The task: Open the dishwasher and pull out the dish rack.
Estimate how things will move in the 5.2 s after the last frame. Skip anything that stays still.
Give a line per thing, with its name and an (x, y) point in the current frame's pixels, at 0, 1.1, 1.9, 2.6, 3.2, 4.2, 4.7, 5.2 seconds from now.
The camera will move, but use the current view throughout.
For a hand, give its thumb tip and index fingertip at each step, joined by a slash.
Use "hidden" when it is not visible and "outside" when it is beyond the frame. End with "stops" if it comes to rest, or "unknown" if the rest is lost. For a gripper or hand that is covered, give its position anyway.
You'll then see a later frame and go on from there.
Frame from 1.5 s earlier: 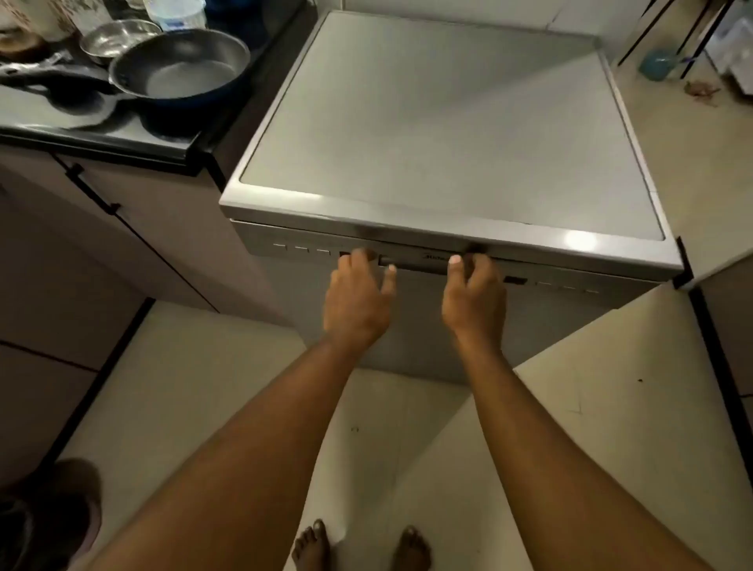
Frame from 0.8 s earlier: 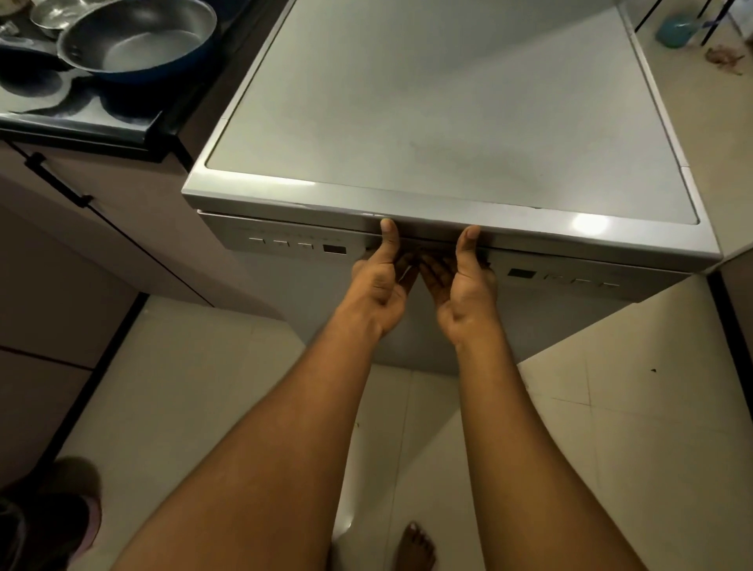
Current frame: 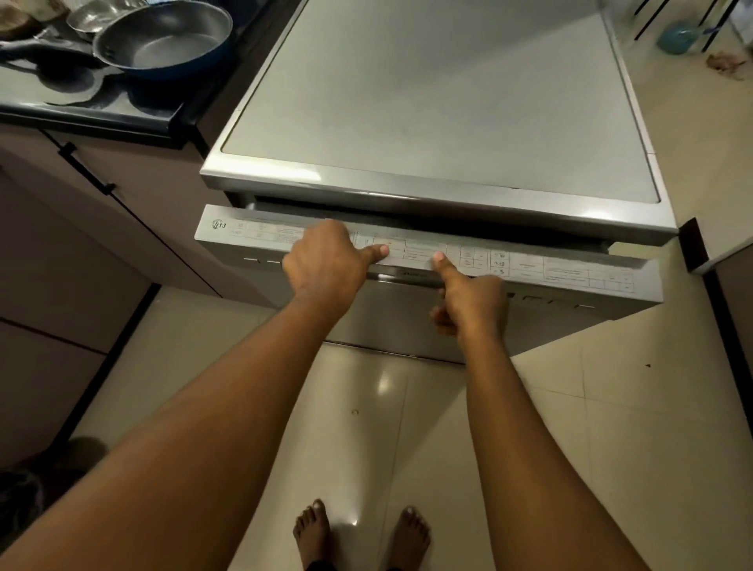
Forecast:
dishwasher door: (412, 300) (393, 396) (379, 473) (379, 472) (384, 458) (383, 451) stops
left hand: (389, 244)/(347, 260) (324, 434)/(326, 423) outside outside outside outside/(317, 538) (267, 516)/(274, 466) (326, 401)/(331, 355)
right hand: (436, 251)/(441, 283) (420, 446)/(436, 428) outside outside outside outside/(361, 556) (300, 523)/(331, 471) (375, 412)/(409, 370)

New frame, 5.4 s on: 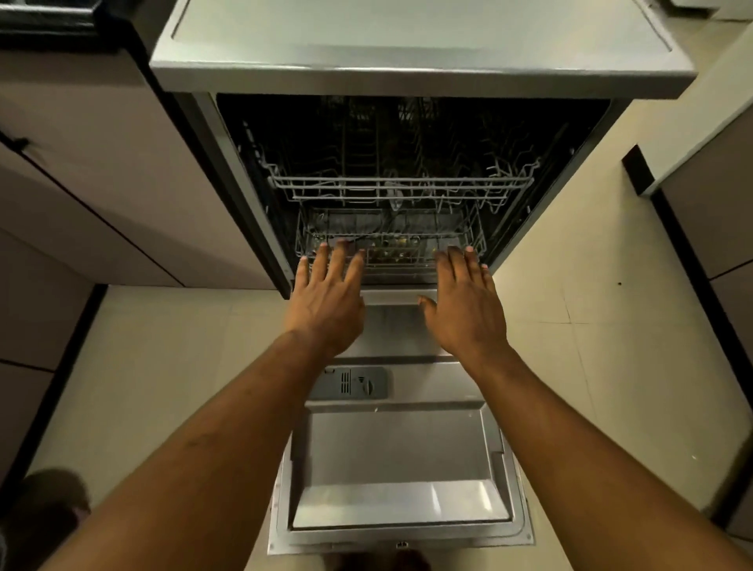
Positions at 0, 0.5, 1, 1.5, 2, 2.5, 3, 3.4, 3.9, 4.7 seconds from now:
upper wire dish rack: (398, 165) (398, 165) (399, 179) (400, 198) (400, 224) (401, 258) (404, 291) (403, 301) (411, 299) (411, 299)
left hand: (361, 289)/(358, 238) (357, 212)/(354, 164) (370, 212)/(355, 174) (360, 254)/(357, 221) (352, 326)/(356, 294) (352, 420)/(357, 375) (359, 497)/(356, 447) (354, 533)/(349, 463) (336, 561)/(328, 478) unknown
right hand: (420, 293)/(443, 245) (428, 213)/(450, 169) (431, 218)/(442, 173) (447, 264)/(448, 231) (460, 337)/(462, 302) (475, 426)/(471, 382) (493, 496)/(483, 448) (495, 530)/(483, 473) (465, 541)/(476, 469) outside

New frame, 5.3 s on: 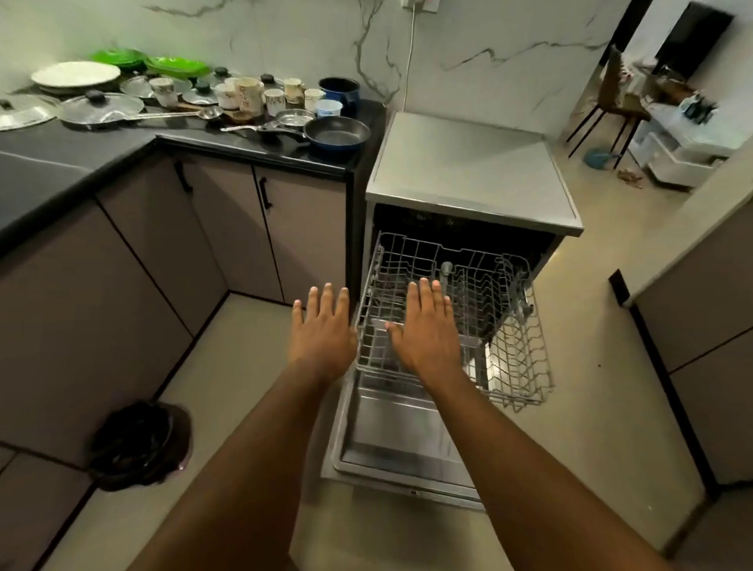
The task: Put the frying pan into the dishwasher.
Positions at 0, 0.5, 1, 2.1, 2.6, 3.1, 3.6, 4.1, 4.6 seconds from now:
blue frying pan: (337, 132) (337, 132) (337, 132) (337, 132) (336, 134) (339, 137) (330, 109) (316, 145) (333, 199)
left hand: (354, 321)/(341, 280) (275, 270)/(268, 234) (246, 204)/(237, 173) (251, 151)/(257, 135) (251, 155)/(260, 140) (250, 156)/(260, 141) (258, 160)/(267, 151) (258, 180)/(268, 170) (263, 229)/(272, 209)
right hand: (387, 315)/(417, 275) (296, 259)/(325, 223) (263, 192)/(285, 164) (275, 127)/(280, 136) (281, 129)/(283, 138) (303, 138)/(291, 139) (293, 140)/(302, 145) (295, 162)/(313, 169) (316, 221)/(330, 227)

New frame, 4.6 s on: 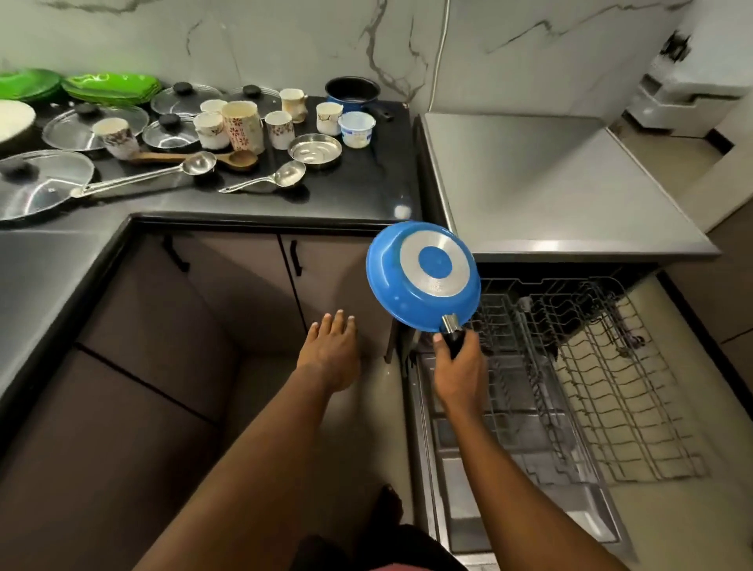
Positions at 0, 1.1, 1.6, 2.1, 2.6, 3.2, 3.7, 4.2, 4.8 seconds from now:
blue frying pan: (424, 276) (574, 387) (565, 343) (551, 331) (555, 324) (551, 323) (559, 324) stops
left hand: (350, 349)/(349, 311) (543, 416)/(527, 371) (527, 362)/(523, 333) (516, 371)/(507, 339) (517, 372)/(505, 341) (518, 372)/(506, 342) (517, 373)/(504, 342) (519, 371)/(507, 340) (554, 397)/(539, 361)
right hand: (437, 334)/(453, 335) (638, 429)/(636, 424) (601, 372)/(606, 364) (587, 359)/(590, 352) (593, 350)/(594, 343) (593, 350)/(592, 337) (600, 348)/(595, 337) (594, 355)/(603, 338) (580, 379)/(596, 348)

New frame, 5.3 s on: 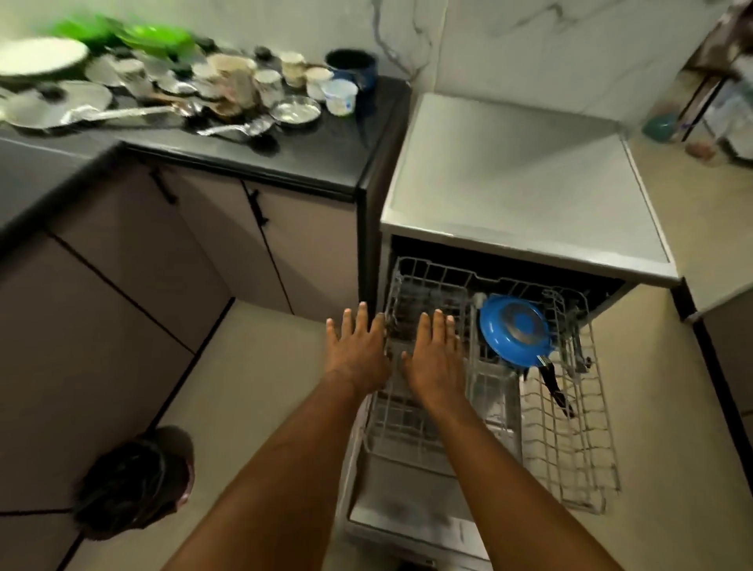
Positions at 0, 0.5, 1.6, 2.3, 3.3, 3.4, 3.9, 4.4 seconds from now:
small blue saucepan: (351, 68) (351, 68) (351, 68) (351, 68) (365, 56) (368, 48) (353, 69) (331, 119)
left hand: (389, 350)/(379, 306) (185, 265)/(181, 222) (264, 158)/(271, 130) (325, 169)/(339, 135) (321, 170)/(340, 136) (322, 170)/(340, 135) (325, 165)/(330, 135) (307, 184)/(310, 157)
right hand: (408, 348)/(430, 308) (203, 251)/(228, 202) (279, 129)/(300, 97) (356, 86)/(377, 81) (369, 84)/(374, 91) (374, 82)/(385, 83) (360, 113)/(371, 86) (338, 157)/(349, 156)

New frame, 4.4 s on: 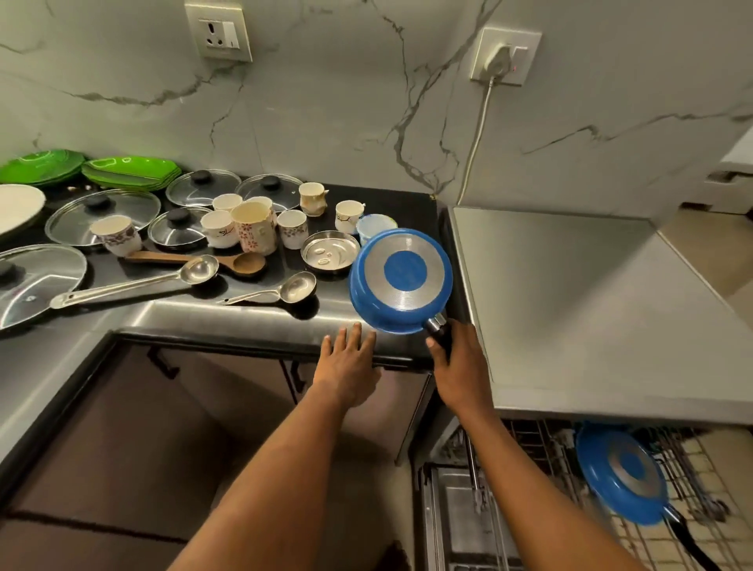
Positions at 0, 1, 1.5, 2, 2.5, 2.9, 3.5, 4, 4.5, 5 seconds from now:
small blue saucepan: (401, 280) outside outside outside outside outside outside stops
left hand: (379, 365)/(373, 323) outside outside outside outside outside outside outside outside outside
right hand: (430, 339)/(439, 330) outside outside outside outside outside outside outside outside outside

